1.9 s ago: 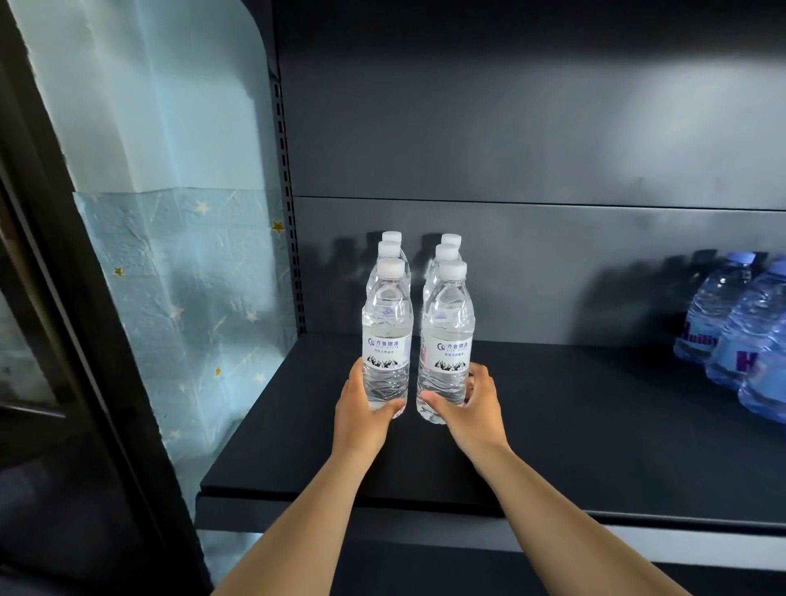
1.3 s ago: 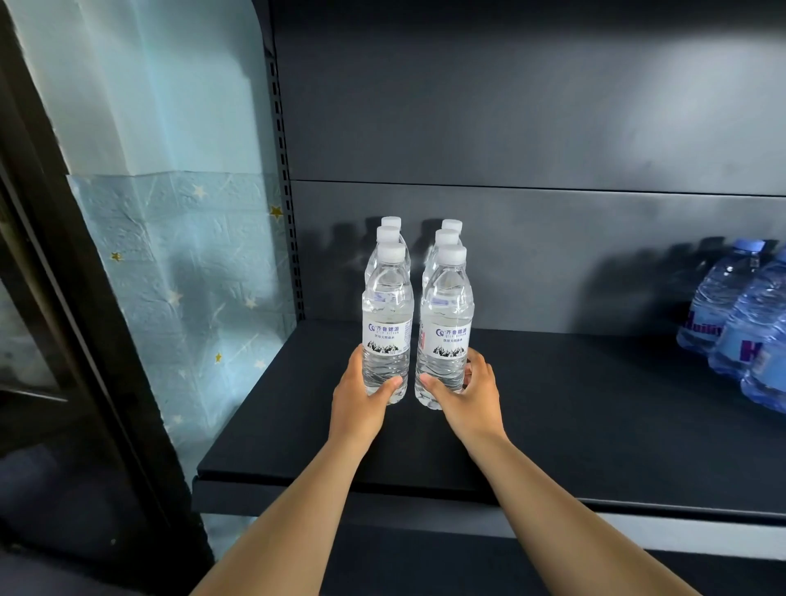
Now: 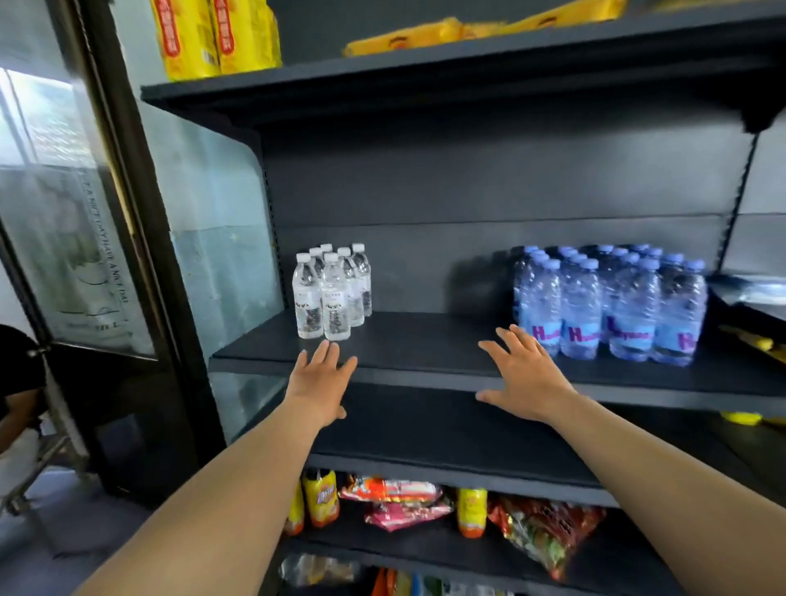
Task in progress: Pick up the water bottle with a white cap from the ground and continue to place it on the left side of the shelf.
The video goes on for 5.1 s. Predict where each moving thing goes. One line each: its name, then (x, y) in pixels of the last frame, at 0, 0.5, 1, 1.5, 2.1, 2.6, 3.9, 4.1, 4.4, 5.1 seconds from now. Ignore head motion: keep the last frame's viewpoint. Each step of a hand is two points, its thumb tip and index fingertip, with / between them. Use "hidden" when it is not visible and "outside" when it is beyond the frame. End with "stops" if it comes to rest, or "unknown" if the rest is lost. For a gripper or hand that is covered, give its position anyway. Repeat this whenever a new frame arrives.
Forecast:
white-capped clear water bottle: hidden outside outside outside outside outside outside (533, 592) (335, 382) (256, 293)
white-capped clear water bottle: hidden outside outside outside outside outside outside outside (483, 295) (333, 281)
left hand: (344, 408)/(354, 348) outside outside outside outside outside outside (592, 538)/(516, 473) (379, 328)/(347, 311) (270, 271)/(253, 254)
right hand: (473, 387)/(481, 331) outside outside outside outside outside outside outside (486, 148)/(495, 147) (316, 235)/(323, 231)

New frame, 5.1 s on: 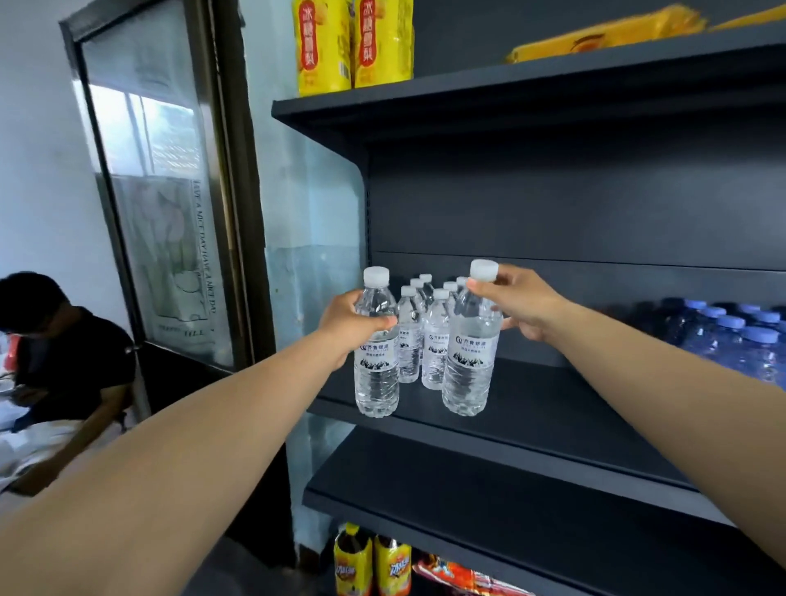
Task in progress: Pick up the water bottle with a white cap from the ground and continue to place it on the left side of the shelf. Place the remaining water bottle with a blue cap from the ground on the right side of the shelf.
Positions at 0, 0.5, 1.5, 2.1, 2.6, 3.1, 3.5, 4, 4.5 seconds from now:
white-capped clear water bottle: (376, 344) (380, 346) (399, 343) stops
white-capped clear water bottle: (473, 339) (431, 354) stops
left hand: (399, 321)/(375, 295) (394, 328)/(385, 308) (407, 380)/(395, 347) (406, 381)/(396, 350) (403, 380)/(395, 355) (414, 443)/(416, 381) outside/(389, 592) outside outside
right hand: (462, 281)/(464, 274) (425, 311)/(433, 310) (412, 381)/(440, 364) (417, 380)/(441, 359) (440, 390)/(465, 363) (518, 442)/(534, 389) outside outside outside

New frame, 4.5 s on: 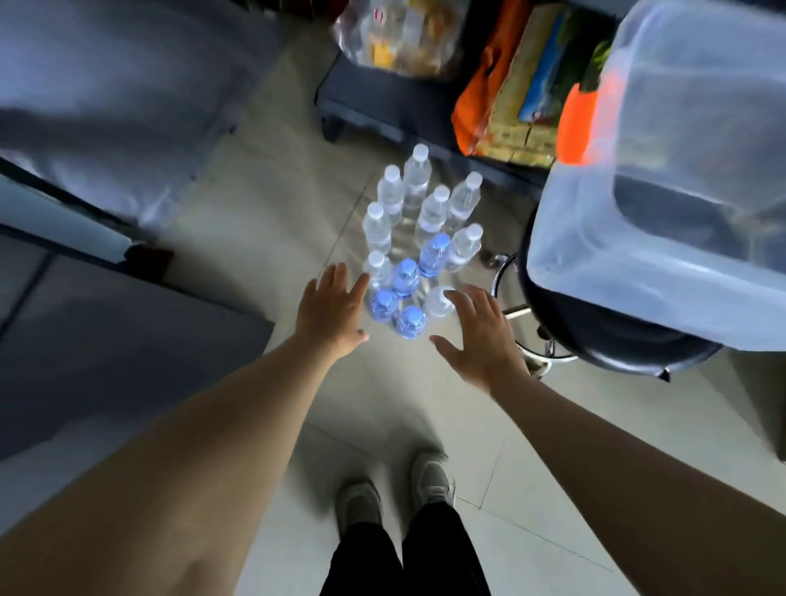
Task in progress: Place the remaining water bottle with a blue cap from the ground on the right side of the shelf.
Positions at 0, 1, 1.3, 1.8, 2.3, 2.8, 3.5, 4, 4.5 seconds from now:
blue-capped water bottle: (383, 304) (379, 307) (364, 316) outside hidden hidden hidden hidden hidden
left hand: (368, 331)/(363, 265) (385, 306)/(379, 292) (373, 306)/(364, 296) unknown
right hand: (434, 336)/(449, 292) (412, 319)/(415, 305) (419, 319)/(423, 303) unknown

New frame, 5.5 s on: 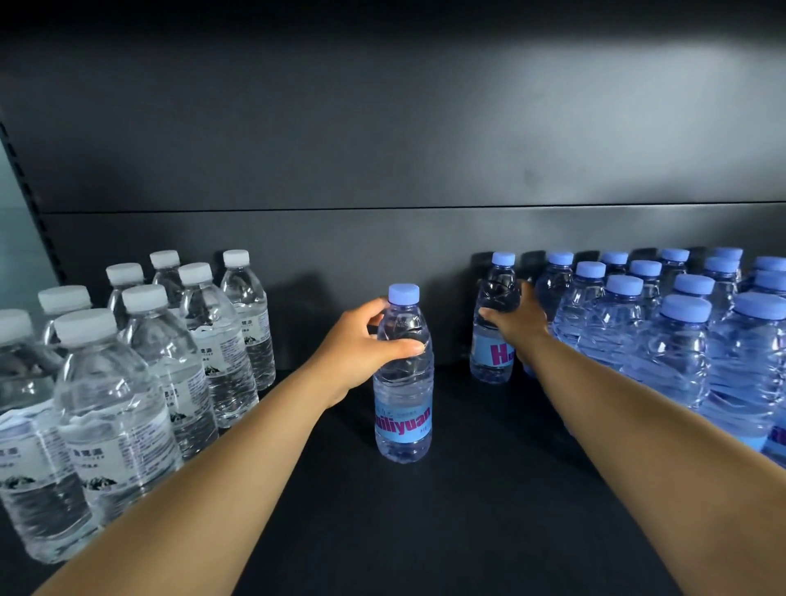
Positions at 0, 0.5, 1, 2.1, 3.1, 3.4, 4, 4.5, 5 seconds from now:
blue-capped water bottle: (403, 375) (401, 377) (495, 352) (502, 340) (503, 323) stops
left hand: (419, 348)/(415, 317) (424, 348)/(421, 312) (537, 324)/(517, 295) (544, 324)/(515, 283) unknown
right hand: (479, 312)/(507, 287) (543, 280)/(548, 244) (681, 291)/(665, 212) (725, 325)/(700, 235) unknown

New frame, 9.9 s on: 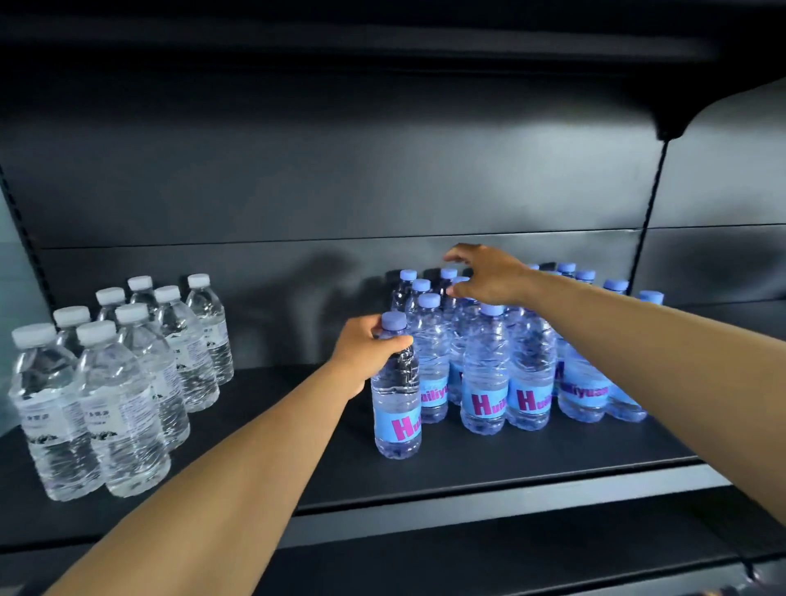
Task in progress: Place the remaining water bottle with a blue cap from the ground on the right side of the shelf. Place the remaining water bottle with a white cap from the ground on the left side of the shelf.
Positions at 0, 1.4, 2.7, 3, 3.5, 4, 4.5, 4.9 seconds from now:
blue-capped water bottle: (395, 387) (439, 380) hidden hidden hidden hidden hidden hidden
left hand: (408, 341)/(405, 327) (413, 401)/(412, 332) outside outside outside outside outside outside
right hand: (447, 289)/(444, 259) (555, 406)/(551, 324) outside outside outside outside outside outside

